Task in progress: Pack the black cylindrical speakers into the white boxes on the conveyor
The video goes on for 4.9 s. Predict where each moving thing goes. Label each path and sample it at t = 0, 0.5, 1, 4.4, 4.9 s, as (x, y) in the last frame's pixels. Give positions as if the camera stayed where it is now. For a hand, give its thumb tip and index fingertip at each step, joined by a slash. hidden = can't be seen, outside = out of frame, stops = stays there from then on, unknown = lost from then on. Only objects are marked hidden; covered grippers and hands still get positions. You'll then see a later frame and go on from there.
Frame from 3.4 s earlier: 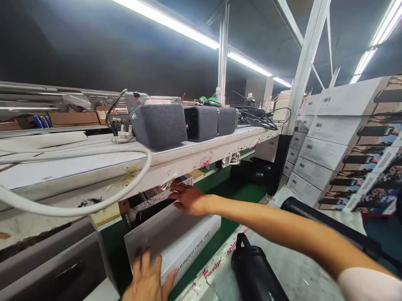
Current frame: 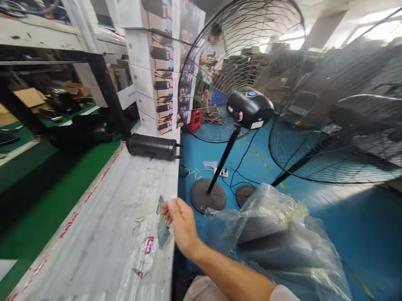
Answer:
stack of clear plastic inserts: hidden hidden (307, 237) (105, 217) (74, 227)
right hand: (172, 199)/(163, 209) (214, 217)/(210, 228) (339, 236)/(341, 235) (145, 192)/(143, 189) (82, 235)/(97, 241)

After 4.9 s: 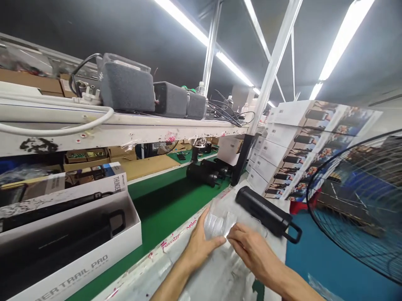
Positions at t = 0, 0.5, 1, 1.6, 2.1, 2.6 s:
white open box: (66, 255) (66, 255) (66, 255) (66, 255) (66, 255) outside
black cylindrical speaker: (60, 251) (60, 251) (60, 251) (14, 264) (26, 262) (7, 289)
stack of clear plastic inserts: (223, 226) (231, 231) hidden hidden hidden hidden
clear plastic insert: hidden hidden (154, 202) (111, 212) (112, 215) hidden
left hand: (224, 239)/(207, 207) (226, 240)/(211, 209) (127, 244)/(126, 234) (48, 260)/(51, 217) (47, 266)/(59, 217) (32, 292)/(42, 239)
right hand: (230, 236)/(229, 248) (239, 223)/(241, 233) (160, 187)/(168, 193) (119, 191)/(124, 195) (112, 205)/(110, 210) (91, 275)/(79, 250)

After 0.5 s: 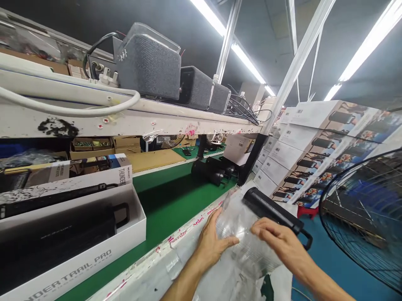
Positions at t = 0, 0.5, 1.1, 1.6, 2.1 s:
white open box: (69, 247) (69, 247) (69, 247) (69, 247) (19, 287)
black cylindrical speaker: (63, 238) (63, 238) (18, 250) (31, 248) (11, 274)
clear plastic insert: hidden (166, 197) (119, 203) (119, 206) hidden
left hand: (236, 240)/(219, 208) (136, 238)/(135, 227) (55, 248)/(57, 203) (53, 254)/(66, 205) (38, 280)/(48, 226)
right hand: (253, 225)/(254, 236) (175, 182)/(181, 188) (128, 182)/(133, 187) (119, 196)/(117, 201) (97, 266)/(85, 240)

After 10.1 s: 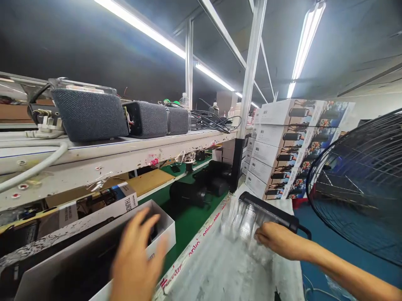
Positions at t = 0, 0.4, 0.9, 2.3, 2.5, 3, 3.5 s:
stack of clear plastic inserts: (242, 222) (242, 224) hidden (241, 238) (241, 238) hidden hidden
white open box: (100, 259) (100, 259) (100, 259) (100, 259) (100, 259) (100, 259) outside
black cylindrical speaker: (100, 263) (100, 263) (100, 263) (69, 281) (64, 285) (63, 296) outside
clear plastic insert: hidden hidden (197, 208) hidden (137, 229) (135, 239) hidden
left hand: (163, 241)/(158, 221) (243, 227)/(220, 210) (171, 247)/(173, 237) (91, 283)/(89, 231) (88, 287)/(87, 235) outside/(85, 251) outside/(41, 289)
right hand: (260, 238)/(270, 252) (257, 231)/(264, 241) (206, 200)/(213, 213) unknown

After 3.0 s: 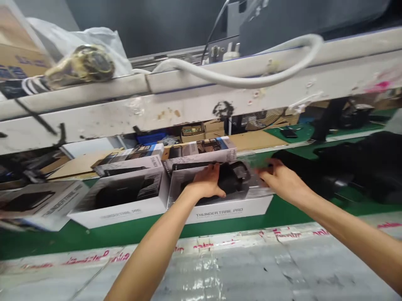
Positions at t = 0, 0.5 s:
white open box: (220, 196) (211, 199)
black cylindrical speaker: (220, 181) (210, 190)
left hand: (224, 197)/(219, 164) (206, 184)/(205, 172)
right hand: (255, 167)/(258, 163) (234, 198)/(234, 183)

